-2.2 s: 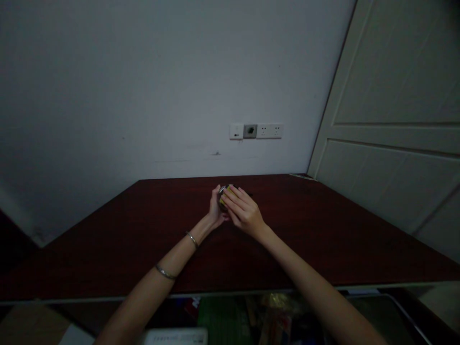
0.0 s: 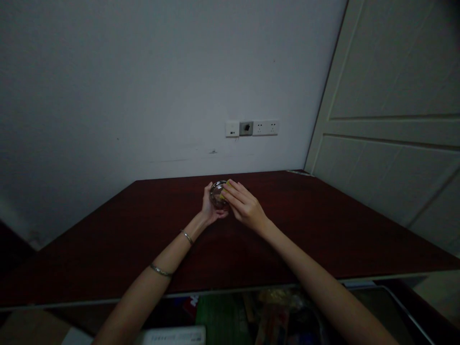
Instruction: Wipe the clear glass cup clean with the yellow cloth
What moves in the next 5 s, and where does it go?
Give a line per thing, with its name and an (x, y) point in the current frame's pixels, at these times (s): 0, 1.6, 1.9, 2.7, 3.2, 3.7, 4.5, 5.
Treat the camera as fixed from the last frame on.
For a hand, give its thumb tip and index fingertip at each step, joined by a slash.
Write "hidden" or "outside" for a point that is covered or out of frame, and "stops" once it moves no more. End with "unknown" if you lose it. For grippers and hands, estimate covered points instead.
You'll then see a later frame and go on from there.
clear glass cup: (219, 195) (220, 191) (219, 196) (221, 192) (220, 194) (224, 194) (229, 197) (236, 203)
yellow and black cloth: (224, 195) (215, 195) (220, 188) (218, 200) (221, 199) (235, 201) (237, 203) (245, 207)
left hand: (211, 184)/(224, 198) (214, 183)/(224, 194) (213, 184)/(222, 197) (212, 184)/(225, 192) (211, 184)/(225, 193) (215, 184)/(231, 194) (240, 207)/(233, 184) (241, 221)/(237, 190)
right hand: (232, 203)/(220, 193) (220, 208)/(209, 199) (225, 198)/(215, 189) (225, 213)/(212, 204) (228, 211)/(216, 203) (239, 194)/(234, 183) (238, 192)/(232, 184) (244, 186)/(241, 184)

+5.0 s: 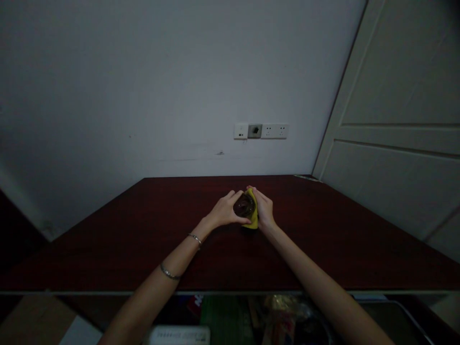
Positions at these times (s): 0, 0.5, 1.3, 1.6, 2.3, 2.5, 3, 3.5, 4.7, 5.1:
left hand: (249, 224)/(246, 192) (249, 218)/(243, 193) (249, 227)/(248, 200) (246, 228)/(248, 193) (247, 225)/(242, 191) (246, 225)/(240, 193) (245, 212)/(241, 197) stops

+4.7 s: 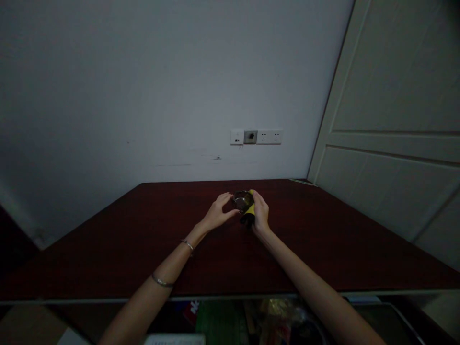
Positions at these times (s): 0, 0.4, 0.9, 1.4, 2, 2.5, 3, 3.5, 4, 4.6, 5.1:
clear glass cup: (242, 201) (238, 203) (240, 214) (244, 204) (235, 205) (238, 214) (239, 207) (236, 208) (236, 205) (240, 204) (241, 214)
left hand: (238, 213)/(235, 196) (240, 215)/(234, 194) (236, 229)/(240, 204) (236, 211)/(235, 200) (241, 217)/(234, 200) (239, 227)/(236, 211) (239, 218)/(241, 200) (242, 220)/(237, 198) (238, 220)/(233, 193) (237, 216)/(234, 198) (238, 223)/(241, 205)
right hand: (254, 193)/(251, 190) (252, 195)/(249, 189) (243, 196)/(235, 201) (253, 194)/(250, 191) (248, 198)/(245, 192) (245, 196)/(238, 197) (252, 197)/(249, 191) (250, 197)/(245, 192) (245, 197)/(242, 193) (250, 195)/(246, 192) (247, 196)/(237, 200)

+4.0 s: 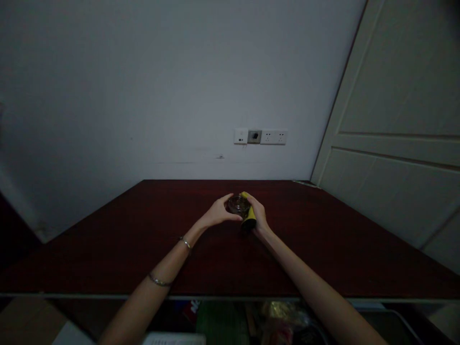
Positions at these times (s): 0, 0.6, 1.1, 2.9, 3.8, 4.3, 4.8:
clear glass cup: (239, 205) (242, 204) (244, 214) (244, 207) (239, 201) (233, 201) (237, 208)
yellow and black cloth: (251, 214) (252, 213) (257, 213) (256, 213) (257, 204) (257, 199) (251, 208)
left hand: (241, 220)/(235, 193) (240, 216)/(237, 198) (241, 223)/(243, 205) (244, 223)/(240, 196) (240, 216)/(235, 191) (233, 213)/(233, 194) (234, 217)/(238, 201)

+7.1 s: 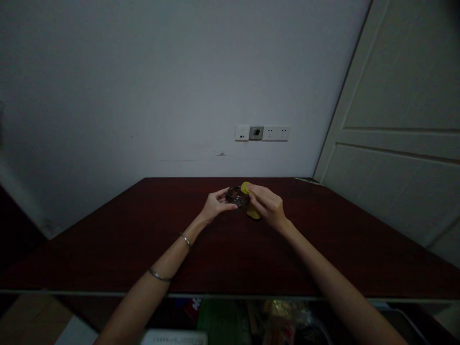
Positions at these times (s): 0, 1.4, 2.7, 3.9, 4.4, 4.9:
clear glass cup: (237, 198) (228, 193) (284, 209) stops
yellow and black cloth: (251, 202) (232, 221) stops
left hand: (236, 208)/(233, 189) (225, 199)/(224, 186) (288, 218)/(284, 210) (289, 223)/(279, 208) (241, 196)/(234, 190) (208, 197)/(210, 201)
right hand: (252, 199)/(245, 190) (238, 200)/(238, 185) (292, 215)/(286, 203) (293, 219)/(285, 207) (290, 185)/(285, 179) (240, 201)/(239, 196)

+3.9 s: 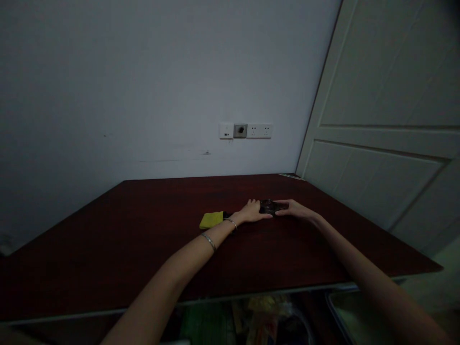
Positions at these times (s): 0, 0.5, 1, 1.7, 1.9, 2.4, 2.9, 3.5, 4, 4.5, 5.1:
clear glass cup: (268, 208) (268, 208) (268, 208) (268, 208) (268, 208) (268, 208) (268, 208) (268, 208) (271, 207) (270, 206) (216, 193)
left hand: (273, 219)/(264, 205) (226, 195)/(220, 190) (193, 198)/(195, 202) (197, 207)/(196, 202) (197, 208)/(196, 202) (197, 207)/(194, 200) (223, 199)/(215, 185) (267, 217)/(258, 198) (272, 218)/(263, 209) (270, 216)/(262, 210) (212, 201)/(215, 193)
right hand: (276, 215)/(269, 203) (272, 182)/(268, 176) (226, 200)/(224, 195) (228, 206)/(227, 201) (228, 206)/(227, 201) (229, 204)/(227, 196) (265, 179)/(272, 159) (277, 215)/(281, 190) (274, 216)/(279, 189) (273, 214)/(278, 189) (216, 202)/(224, 175)

